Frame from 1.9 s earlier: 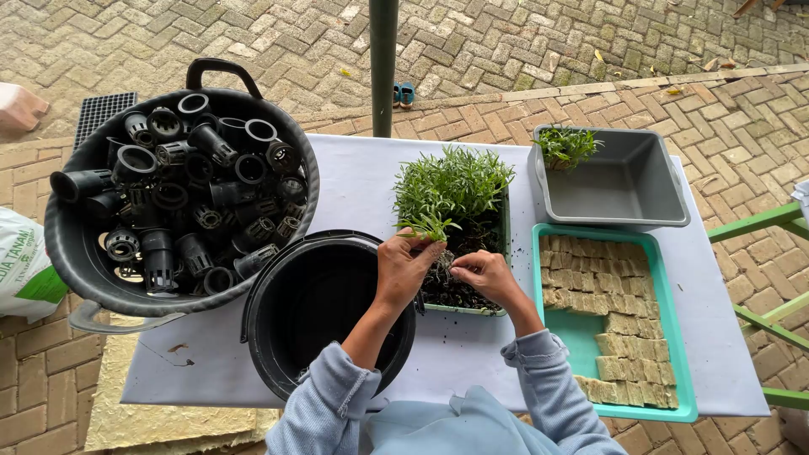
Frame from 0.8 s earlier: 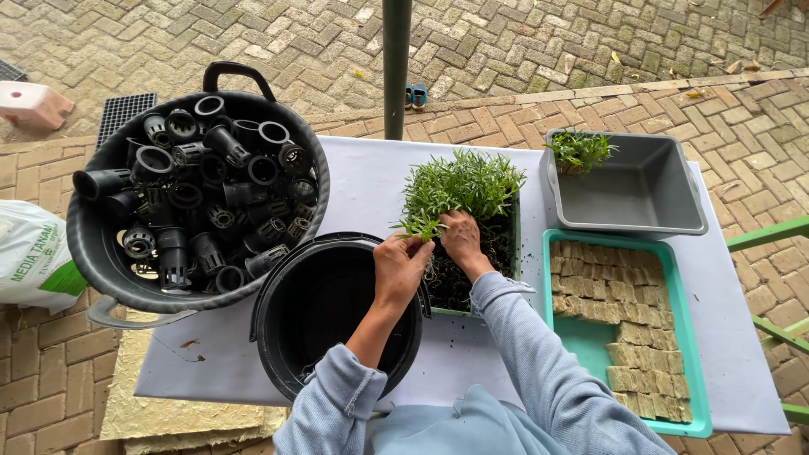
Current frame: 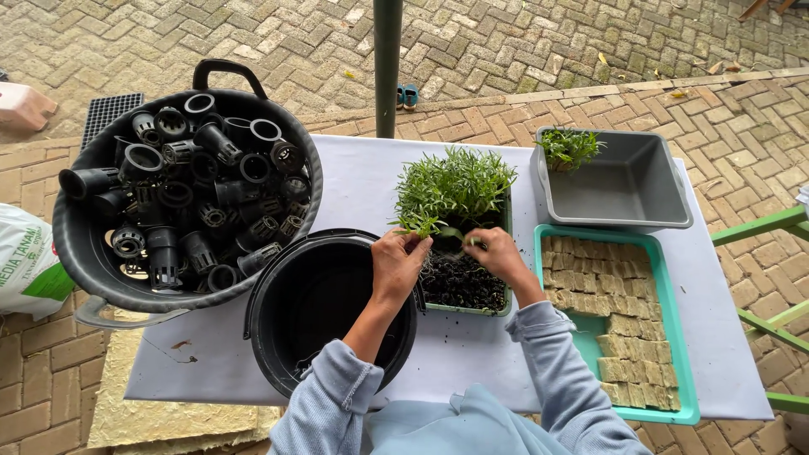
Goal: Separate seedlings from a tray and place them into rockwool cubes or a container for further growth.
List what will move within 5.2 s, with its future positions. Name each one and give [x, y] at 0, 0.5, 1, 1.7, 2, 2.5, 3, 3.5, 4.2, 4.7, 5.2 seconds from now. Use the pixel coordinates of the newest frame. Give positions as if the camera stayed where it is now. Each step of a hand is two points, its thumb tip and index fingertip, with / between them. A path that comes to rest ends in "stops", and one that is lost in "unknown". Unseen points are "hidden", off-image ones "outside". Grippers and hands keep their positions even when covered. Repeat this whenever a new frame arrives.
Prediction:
bunch of green seedlings: [418, 230] [431, 233] [437, 237] [340, 274] [352, 284] [370, 289] [369, 279] [356, 271] [345, 282] [334, 268] [332, 265]
left hand: [431, 238]/[425, 239] [444, 244]/[438, 241] [448, 247]/[446, 245] [344, 285]/[339, 278] [341, 303]/[341, 294] [373, 349]/[373, 345] [373, 329]/[375, 324] [350, 304]/[349, 285] [348, 314]/[356, 306] [329, 301]/[335, 295] [329, 294]/[335, 289]
right hand: [465, 249]/[468, 241] [468, 248]/[468, 246] [450, 255]/[454, 247] [340, 298]/[338, 278] [359, 300]/[368, 291] [388, 294]/[389, 286] [387, 287]/[388, 281] [340, 298]/[351, 292] [348, 303]/[345, 273] [365, 311]/[361, 297] [370, 301]/[360, 291]

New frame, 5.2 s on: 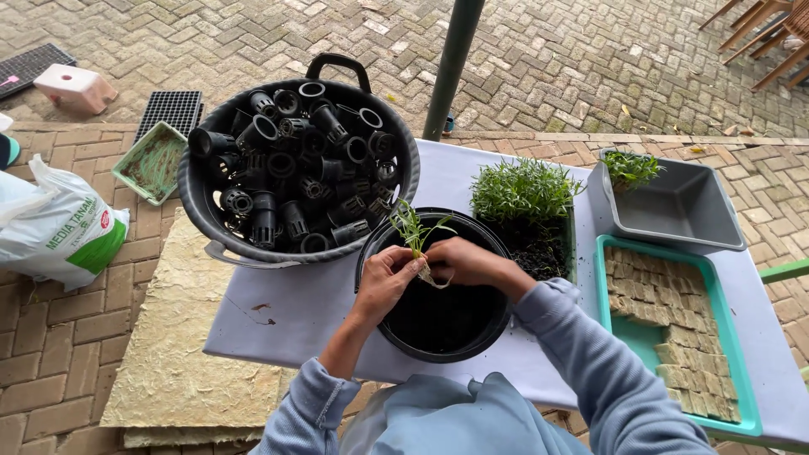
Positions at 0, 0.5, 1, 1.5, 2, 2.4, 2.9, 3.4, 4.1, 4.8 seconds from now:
bunch of green seedlings: [415, 240] [426, 241] [431, 240] [431, 242] [430, 244] [434, 247] [436, 246] [440, 247] stops
left hand: [422, 260]/[424, 258] [433, 260]/[433, 262] [434, 260]/[435, 261] [432, 261]/[434, 264] [427, 256]/[431, 262] [431, 263]/[434, 267] [436, 265]/[437, 265] [439, 272]/[439, 266] [438, 268]/[441, 265] [430, 263]/[430, 263]
right hand: [440, 280]/[430, 270] [439, 260]/[437, 255] [445, 259]/[435, 247] [444, 263]/[433, 252] [439, 264]/[432, 256] [446, 259]/[439, 253] [443, 261]/[436, 252] [443, 262]/[440, 260] stops

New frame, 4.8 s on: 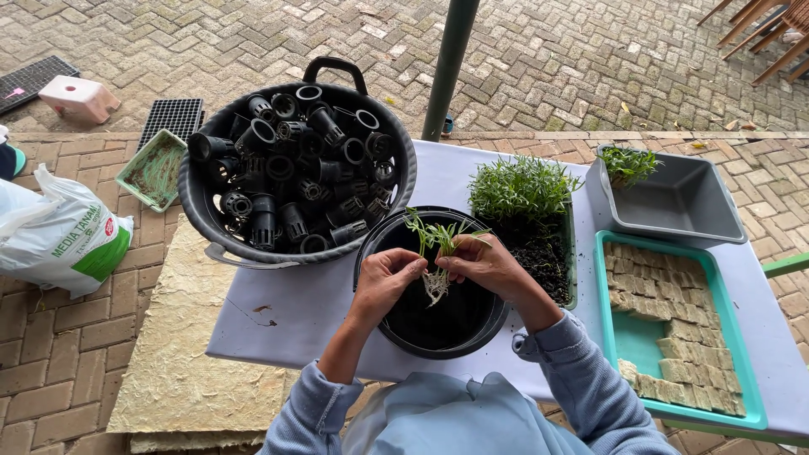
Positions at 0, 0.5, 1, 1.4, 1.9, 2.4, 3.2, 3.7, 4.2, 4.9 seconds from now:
bunch of green seedlings: [437, 248] [435, 250] [432, 249] [426, 246] [428, 246] [436, 249] [437, 242] [416, 270] [416, 262] [417, 263]
left hand: [424, 263]/[424, 263] [431, 267]/[431, 263] [432, 267]/[432, 261] [428, 260]/[426, 256] [430, 261]/[426, 259] [429, 264]/[433, 263] [429, 263]/[432, 260] [404, 313]/[407, 304] stops

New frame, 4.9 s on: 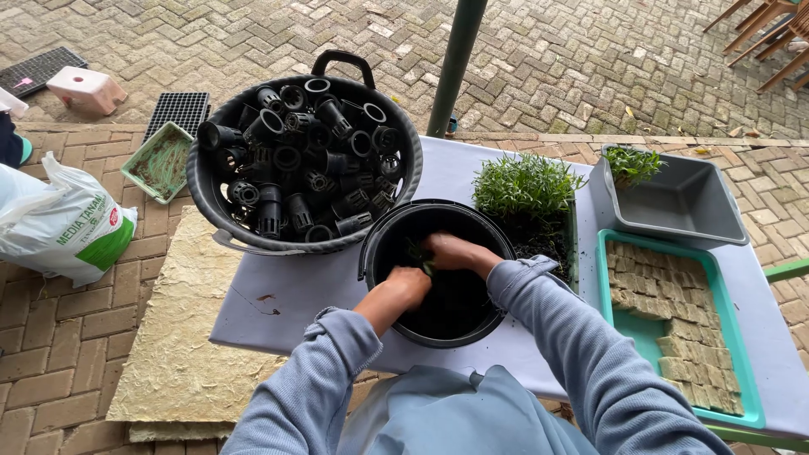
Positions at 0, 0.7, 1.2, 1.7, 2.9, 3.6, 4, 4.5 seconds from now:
bunch of green seedlings: [421, 259] [419, 260] [452, 225] [457, 232] [469, 222] [484, 228] [493, 233] [500, 236]
left hand: [411, 305]/[414, 297] [412, 323]/[411, 306] [436, 280]/[421, 260] [458, 257]/[458, 251] [489, 236]/[491, 237] [505, 247]/[502, 245] [512, 253]/[512, 256] [516, 254]/[514, 243]
right hand: [431, 262]/[427, 257] [431, 262]/[427, 254] [447, 242]/[448, 236] [468, 253]/[458, 244] [509, 281]/[512, 274] [508, 263]/[514, 237] [516, 267]/[510, 248] [523, 266]/[509, 255]

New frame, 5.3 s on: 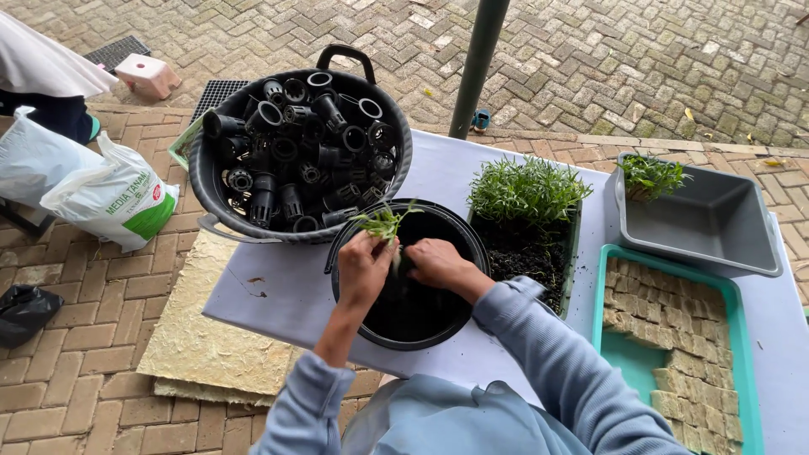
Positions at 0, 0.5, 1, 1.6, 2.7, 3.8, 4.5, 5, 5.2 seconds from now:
bunch of green seedlings: [383, 231] [409, 230] [431, 229] [478, 224] [518, 270] [509, 272] [355, 260] stops
beige rockwool cube: [606, 393] [606, 393] [606, 393] [606, 393] [582, 370] [578, 306] [484, 285] [423, 272] [400, 267]
left hand: [397, 241]/[392, 236] [401, 276]/[402, 269] [425, 251]/[422, 244] [498, 245]/[497, 243] [534, 293]/[529, 286] [528, 294]/[523, 289] [373, 270]/[366, 269] stops
right hand: [413, 273]/[415, 264] [434, 293]/[434, 286] [435, 291]/[442, 287] [482, 268]/[488, 251] [581, 361]/[584, 337] [578, 316]/[580, 299] [408, 264]/[409, 259] [409, 266]/[410, 270] [398, 265]/[392, 269]

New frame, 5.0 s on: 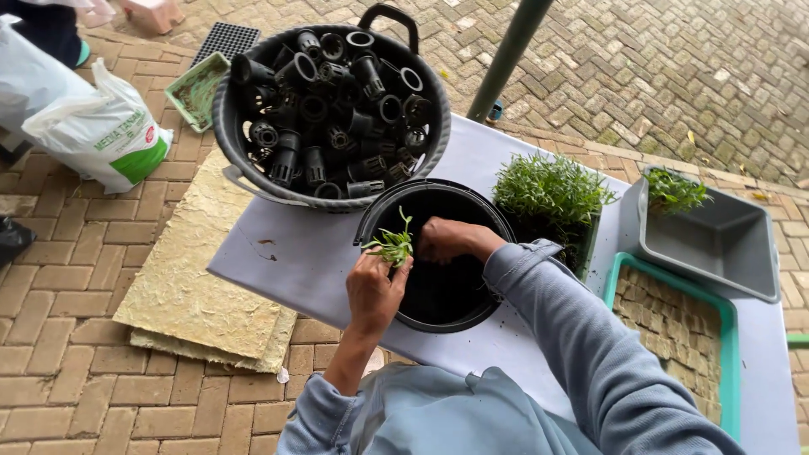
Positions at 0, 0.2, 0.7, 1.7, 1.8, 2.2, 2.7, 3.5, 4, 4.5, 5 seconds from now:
bunch of green seedlings: [393, 246] [391, 241] [421, 239] [405, 233] [403, 232] [401, 232] [404, 231] [429, 240] [442, 239] stops
beige rockwool cube: [463, 266] [435, 257] [470, 256] hidden hidden hidden [449, 234] [477, 248] [491, 254] [489, 250] [486, 241]
left hand: [410, 258]/[401, 258] [411, 253]/[403, 252] [443, 256]/[439, 253] [423, 246]/[417, 246] [422, 246]/[416, 245] [419, 245]/[412, 247] [421, 244]/[413, 247] [447, 253]/[439, 253] [464, 256]/[462, 251] [465, 256]/[466, 253] [462, 251]/[459, 249]
right hand: [431, 256]/[430, 259] [430, 255]/[421, 259] [463, 261]/[451, 239] [430, 252]/[428, 251] [428, 254]/[428, 249] [427, 258]/[421, 248] [433, 232]/[430, 233] [461, 258]/[459, 245] [475, 263]/[464, 246] [474, 257]/[471, 250] [472, 256]/[475, 243]

